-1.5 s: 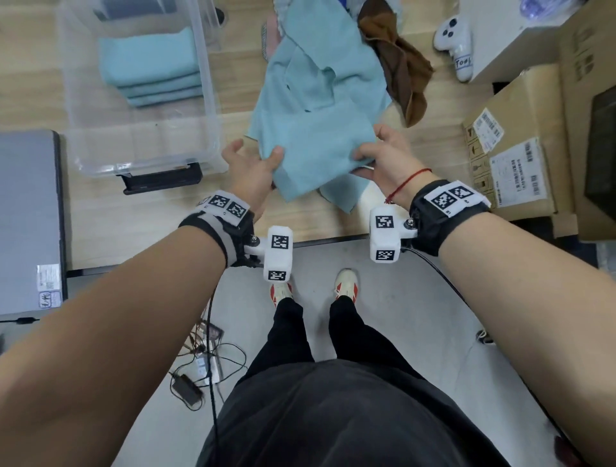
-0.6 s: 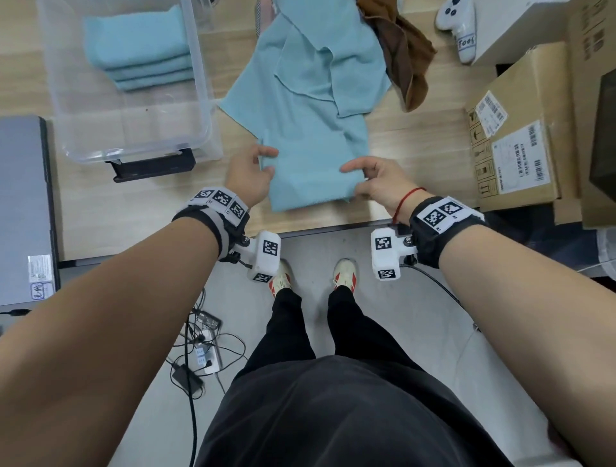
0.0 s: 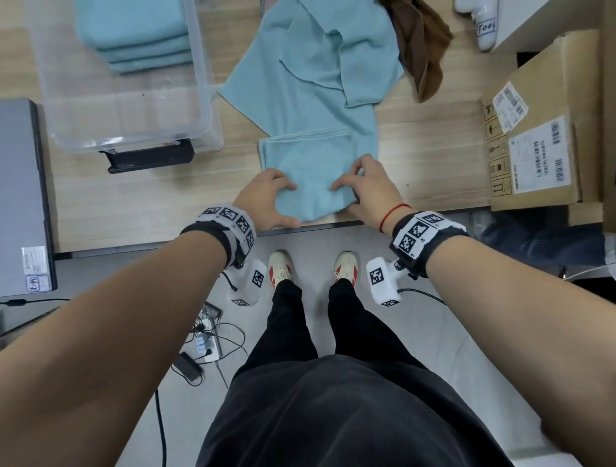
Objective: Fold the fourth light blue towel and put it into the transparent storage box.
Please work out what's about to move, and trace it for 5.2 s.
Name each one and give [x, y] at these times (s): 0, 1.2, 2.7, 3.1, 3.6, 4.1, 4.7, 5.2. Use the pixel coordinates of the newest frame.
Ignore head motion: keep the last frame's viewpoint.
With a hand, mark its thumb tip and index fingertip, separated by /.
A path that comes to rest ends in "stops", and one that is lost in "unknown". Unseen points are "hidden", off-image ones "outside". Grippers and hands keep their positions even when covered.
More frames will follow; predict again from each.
light blue towel: [309, 173] [306, 155] [308, 154] [326, 132] [283, 78] [96, 20] [125, 74] [120, 60]
left hand: [300, 224]/[293, 188] [270, 143]/[261, 171] [284, 130]/[279, 136] [325, 94]/[319, 104] outside/[226, 9] outside [74, 70]/[79, 79] [59, 47]/[77, 62]
right hand: [354, 204]/[335, 188] [335, 127]/[343, 135] [322, 160]/[332, 114] [319, 131]/[323, 121] [340, 62]/[338, 71] outside [190, 47]/[184, 54] [182, 37]/[176, 47]

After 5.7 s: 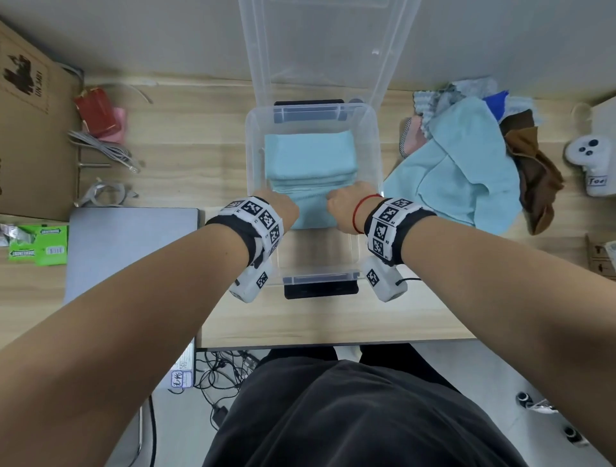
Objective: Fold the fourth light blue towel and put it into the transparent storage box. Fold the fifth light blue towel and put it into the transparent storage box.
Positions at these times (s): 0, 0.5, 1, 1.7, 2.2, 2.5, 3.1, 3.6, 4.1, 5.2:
light blue towel: [312, 210] [310, 210] [313, 209] [291, 203] stops
light blue towel: [474, 164] [474, 164] [474, 164] [474, 164] [478, 163] [515, 140] [530, 145] [527, 224] [511, 266] outside
left hand: [270, 219]/[282, 220] [281, 217]/[281, 213] [281, 206]/[281, 209] [443, 173]/[442, 172] [465, 194]/[442, 157] [484, 165]/[466, 145] [604, 58]/outside [537, 218]/[567, 140] [535, 255]/[500, 263] [585, 176]/[568, 165]
right hand: [343, 217]/[340, 216] [339, 224]/[327, 204] [342, 203]/[344, 208] [495, 189]/[505, 169] [532, 167]/[523, 166] [607, 109]/outside [614, 121]/[595, 117] [594, 204]/[586, 207] [595, 268]/[582, 251] outside

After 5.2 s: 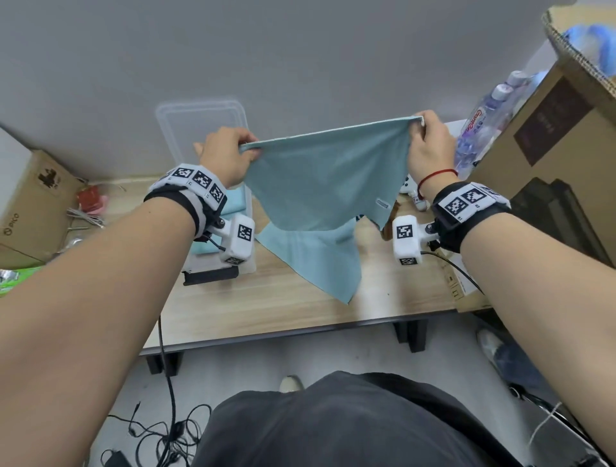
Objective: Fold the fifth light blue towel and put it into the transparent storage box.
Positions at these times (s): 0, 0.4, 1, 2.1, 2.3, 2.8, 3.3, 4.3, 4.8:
light blue towel: [327, 175] [325, 198] [339, 206] [330, 279] [330, 278] [329, 277] [331, 277] [325, 277] [332, 277]
left hand: [260, 148]/[257, 146] [262, 159]/[251, 166] [264, 183]/[267, 193] [274, 261]/[272, 260] [272, 260]/[270, 259] [270, 261]/[270, 261] [271, 265]/[267, 258] [341, 305]/[339, 299] [351, 313]/[350, 307]
right hand: [416, 122]/[410, 131] [412, 149]/[413, 163] [417, 190]/[410, 199] [384, 253]/[384, 262] [383, 250]/[384, 258] [379, 249]/[382, 260] [385, 249]/[390, 256] [373, 293]/[384, 295] [378, 279]/[383, 280]

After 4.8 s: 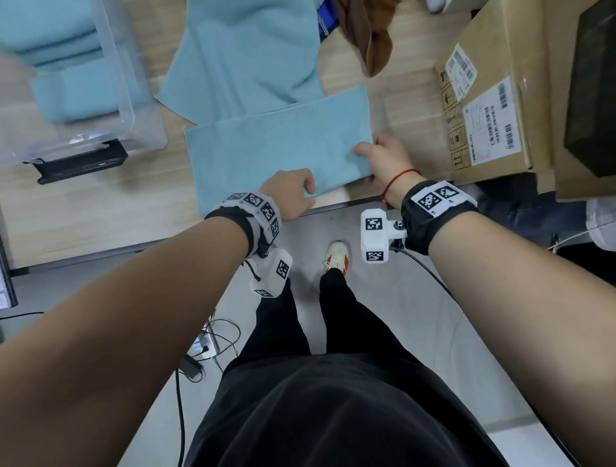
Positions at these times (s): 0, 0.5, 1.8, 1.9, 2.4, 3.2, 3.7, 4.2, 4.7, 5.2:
light blue towel: [281, 149] [244, 160] [232, 164] [231, 165] [225, 156] [255, 116] [261, 164] [254, 152] [256, 143] [257, 144]
left hand: [312, 199]/[310, 191] [227, 199]/[224, 196] [212, 193]/[208, 197] [210, 194]/[195, 190] [215, 180]/[179, 177] [206, 125]/[194, 99] [229, 193]/[237, 187] [218, 154]/[227, 169] [224, 150]/[223, 145] [215, 131]/[201, 158]
right hand: [351, 149]/[358, 150] [253, 150]/[253, 149] [251, 160]/[250, 145] [259, 147]/[265, 125] [237, 123]/[236, 120] [294, 133]/[313, 96] [300, 195]/[326, 161] [291, 171]/[286, 159] [277, 121]/[289, 124] [290, 118]/[303, 125]

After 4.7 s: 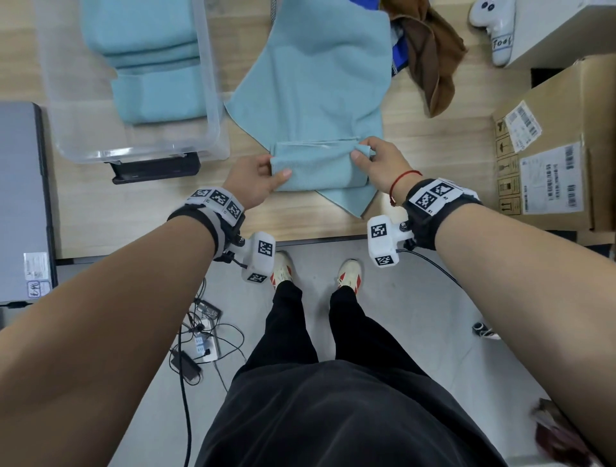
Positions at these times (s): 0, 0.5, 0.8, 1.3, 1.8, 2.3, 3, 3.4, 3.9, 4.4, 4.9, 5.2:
light blue towel: [320, 167] [316, 161] [312, 159] [310, 164] [343, 167] [381, 153] outside [74, 34] [92, 38] [112, 53] [135, 94] [135, 94]
left hand: [289, 171]/[287, 164] [279, 150]/[263, 174] [276, 149]/[265, 172] [273, 154]/[267, 173] [330, 179]/[311, 122] [296, 101]/[284, 99] [67, 27]/[81, 14] [81, 69]/[76, 61] [103, 64]/[111, 52] [117, 97]/[143, 91] outside outside
right hand: [345, 149]/[351, 152] [351, 147]/[362, 154] [334, 149]/[337, 127] [319, 161]/[333, 145] [338, 165]/[343, 148] [340, 89]/[334, 79] [151, 6]/outside [179, 55]/[184, 58] [192, 50]/[187, 46] [188, 73]/[190, 82] outside [329, 23]/outside

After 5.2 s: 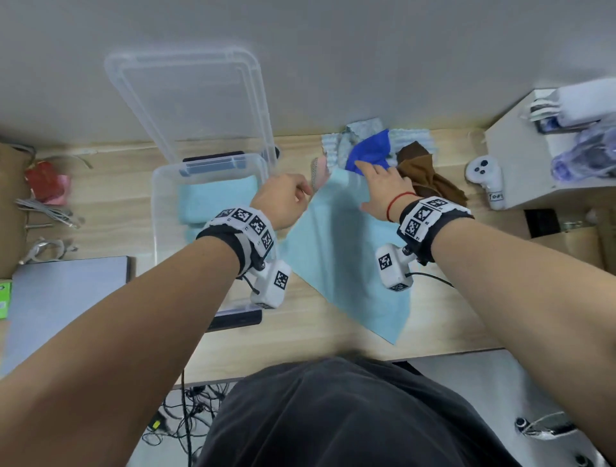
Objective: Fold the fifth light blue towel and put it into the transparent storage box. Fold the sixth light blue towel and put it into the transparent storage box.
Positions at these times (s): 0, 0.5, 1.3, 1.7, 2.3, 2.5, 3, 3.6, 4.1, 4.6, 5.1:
light blue towel: [348, 246] [366, 249] [376, 251] [386, 250] [387, 299] [384, 298] [452, 255] [403, 280] [386, 315] [384, 301] [381, 291]
left hand: [303, 200]/[310, 195] [355, 209]/[335, 180] [365, 170]/[348, 164] [357, 150]/[339, 169] [311, 177]/[297, 219] [311, 164]/[286, 214] [298, 85]/[268, 145] [329, 254]/[318, 271] [323, 301]/[311, 327] [314, 271]/[311, 283] [313, 256]/[311, 271]
right hand: [363, 203]/[361, 163] [379, 206]/[377, 204] [385, 235]/[399, 218] [404, 266]/[422, 242] [448, 268]/[460, 280] [471, 236]/[493, 266] [602, 113]/[614, 168] [486, 260]/[495, 295] [456, 307]/[461, 331] [450, 269]/[447, 275] [439, 256]/[443, 268]

